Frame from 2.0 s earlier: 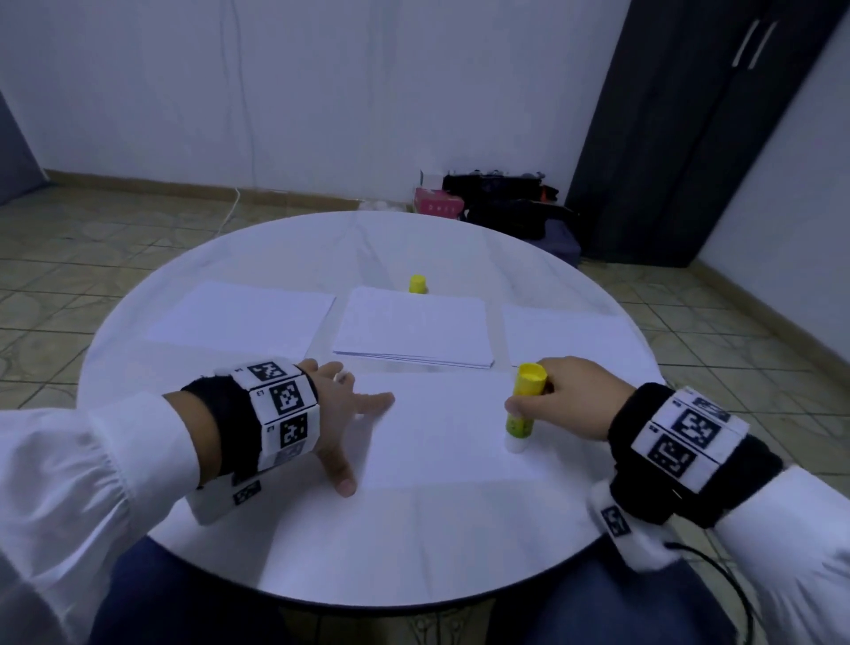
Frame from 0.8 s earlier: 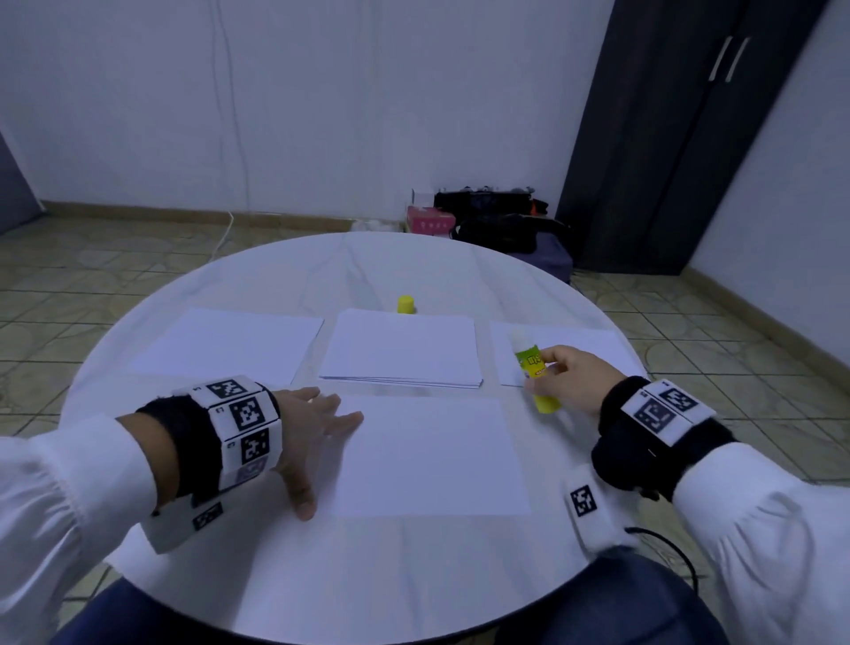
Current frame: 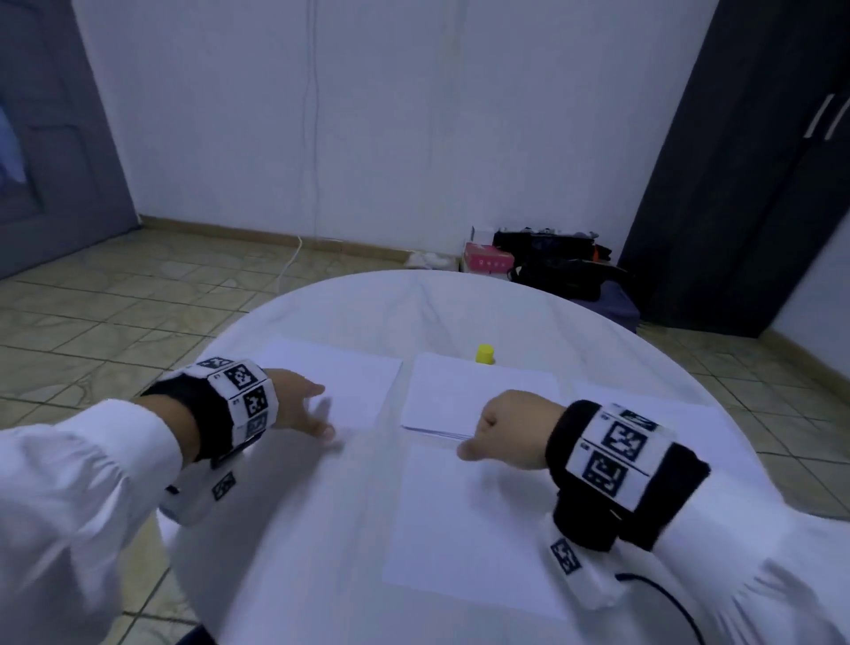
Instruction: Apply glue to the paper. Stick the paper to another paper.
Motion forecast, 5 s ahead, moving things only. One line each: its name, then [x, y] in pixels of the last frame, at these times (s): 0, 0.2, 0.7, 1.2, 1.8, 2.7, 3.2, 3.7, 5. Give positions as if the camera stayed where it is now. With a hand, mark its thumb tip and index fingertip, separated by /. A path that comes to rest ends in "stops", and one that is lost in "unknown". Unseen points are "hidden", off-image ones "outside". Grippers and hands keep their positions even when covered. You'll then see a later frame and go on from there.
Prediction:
white paper sheet: [332, 383] [332, 383] [317, 377] [307, 339] [511, 485] [501, 531] [502, 531] [507, 529] [515, 541]
left hand: [336, 428]/[323, 377] [293, 395]/[280, 388] [294, 405]/[275, 392] [276, 374]/[266, 365] [408, 493]/[419, 475] [413, 543]/[421, 525] [413, 544]/[421, 528] [410, 543]/[420, 525] [407, 549]/[409, 488]
right hand: [458, 448]/[502, 447] [374, 394]/[409, 389] [345, 406]/[389, 387] [343, 368]/[355, 362] [591, 536]/[610, 544] [587, 581]/[614, 583] [587, 583]/[611, 581] [587, 586]/[620, 574] [598, 593]/[587, 495]

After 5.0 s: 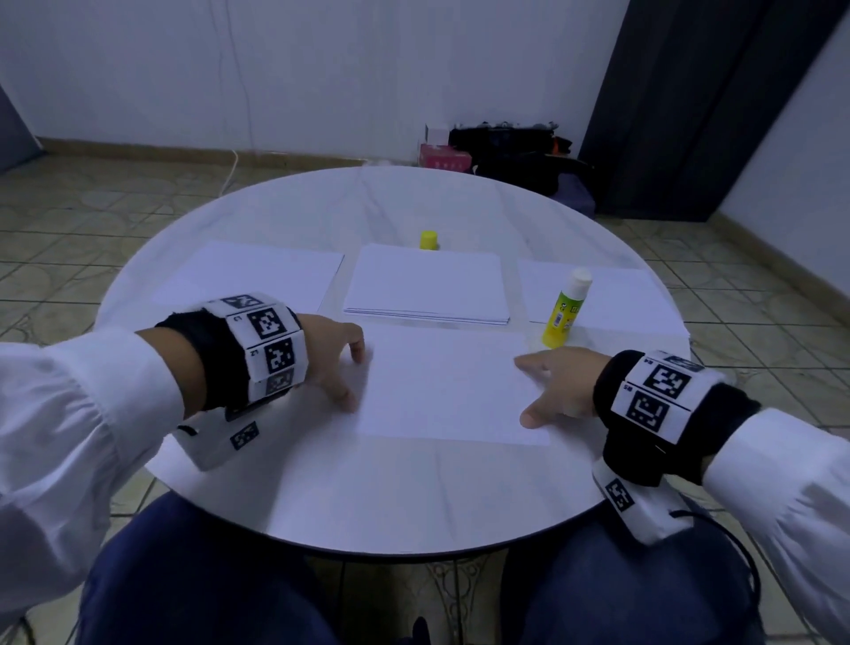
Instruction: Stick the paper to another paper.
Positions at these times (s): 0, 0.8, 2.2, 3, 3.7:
left hand: [354, 409]/[354, 362] [369, 431]/[371, 324] [367, 439]/[368, 324] [357, 443]/[367, 326] [367, 425]/[377, 302]
right hand: [522, 419]/[519, 348] [520, 423]/[515, 368] [487, 460]/[421, 373] [536, 446]/[498, 333] [527, 447]/[497, 340]

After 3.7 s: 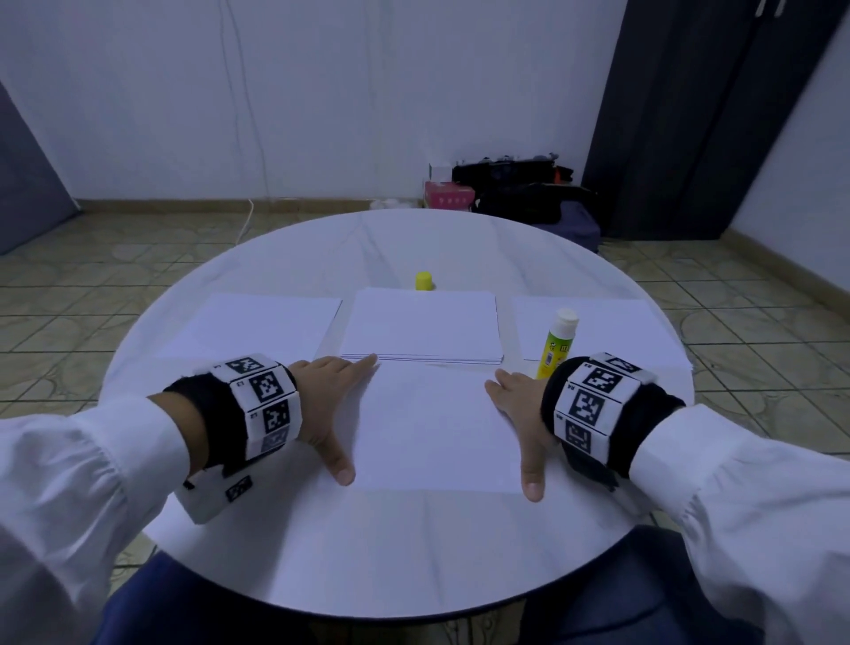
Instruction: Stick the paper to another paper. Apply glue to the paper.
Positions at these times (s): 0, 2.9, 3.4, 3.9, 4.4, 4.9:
yellow glue stick: [558, 346] [558, 346] [566, 348] [501, 318] [378, 360] [464, 361]
white paper sheet: [432, 423] [419, 322] stops
white paper sheet: [600, 331] [598, 314] [523, 338] [461, 443] [438, 443] [438, 443]
left hand: [358, 475]/[369, 348] [544, 327]/[538, 262] [482, 311]/[496, 299] [378, 459]/[387, 405] [369, 488]/[364, 442] [368, 489]/[374, 426]
right hand: [522, 495]/[490, 381] [609, 368]/[611, 355] [557, 349]/[565, 356] [492, 327]/[501, 313] [355, 350]/[389, 354] [446, 353]/[470, 354]

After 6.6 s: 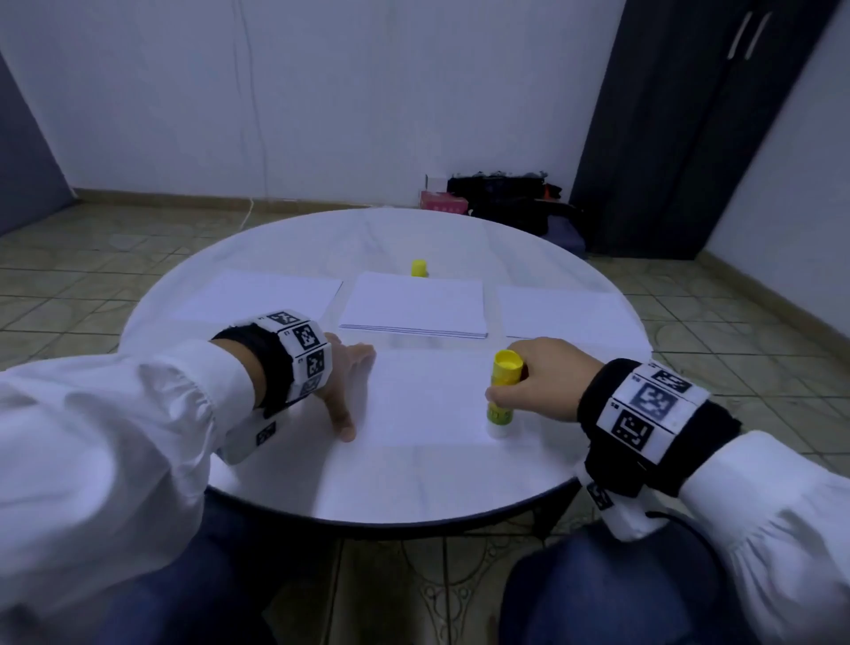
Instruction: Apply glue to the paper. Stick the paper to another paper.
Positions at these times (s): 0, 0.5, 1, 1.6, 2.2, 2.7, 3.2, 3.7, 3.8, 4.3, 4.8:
yellow glue stick: [502, 394] [517, 332] [539, 391] [555, 336] [566, 333] stops
white paper sheet: [259, 297] [259, 297] [259, 297] [259, 297] [259, 297] [259, 297] [259, 297] [252, 279] [249, 272] [415, 313] [434, 380]
left hand: [346, 448]/[360, 360] [350, 438]/[396, 359] [350, 438]/[396, 359] [338, 432]/[381, 350] [343, 416]/[362, 331] [240, 314]/[238, 308] [241, 320]/[239, 301] [230, 314]/[226, 301] [220, 301]/[216, 299] [333, 347]/[343, 334] [351, 417]/[360, 400]
right hand: [486, 390]/[505, 387] [505, 325]/[524, 329] [522, 387]/[550, 392] [542, 352]/[551, 334] [545, 384]/[574, 378] [321, 311]/[351, 310] [292, 322]/[331, 302] [281, 298]/[294, 292] [286, 278]/[294, 278] [468, 340]/[474, 338] [494, 410]/[508, 402]

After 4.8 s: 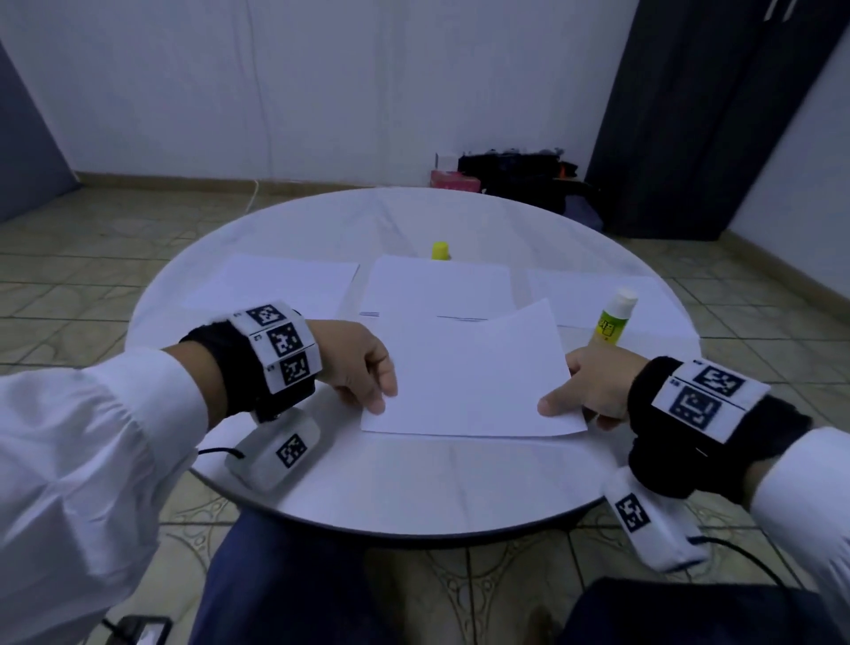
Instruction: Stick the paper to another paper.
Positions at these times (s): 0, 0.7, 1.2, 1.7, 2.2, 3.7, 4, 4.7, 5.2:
left hand: [377, 414]/[388, 395] [380, 414]/[390, 398] [380, 415]/[390, 401] [377, 415]/[387, 401] [377, 417]/[386, 403] [377, 436]/[393, 330] [378, 442]/[390, 332] [372, 441]/[391, 332] [504, 446]/[494, 335]
right hand: [535, 407]/[548, 397] [543, 419]/[556, 411] [542, 421]/[558, 412] [554, 421]/[569, 406] [549, 424]/[566, 406] [532, 420]/[521, 400] [382, 429]/[363, 406] [554, 441]/[519, 340] [559, 442]/[526, 339]

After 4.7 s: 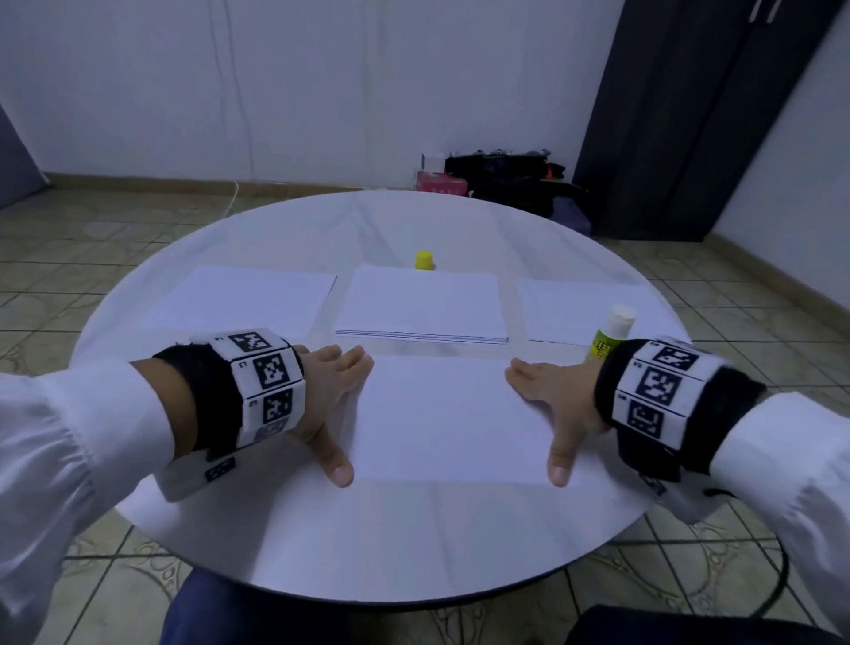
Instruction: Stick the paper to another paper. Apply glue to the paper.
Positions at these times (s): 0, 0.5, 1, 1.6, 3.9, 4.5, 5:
white paper sheet: [445, 418] [445, 418] [445, 418] [452, 416] [368, 282] stops
left hand: [345, 480]/[369, 352] [492, 482]/[480, 354] [410, 473]/[411, 347] [388, 450]/[385, 323] [525, 318]/[502, 290] [553, 325]/[511, 280] [533, 287]/[534, 223]
right hand: [547, 476]/[508, 359] [552, 476]/[515, 358] [553, 478]/[515, 360] [555, 477]/[516, 359] [610, 429]/[639, 424] unknown

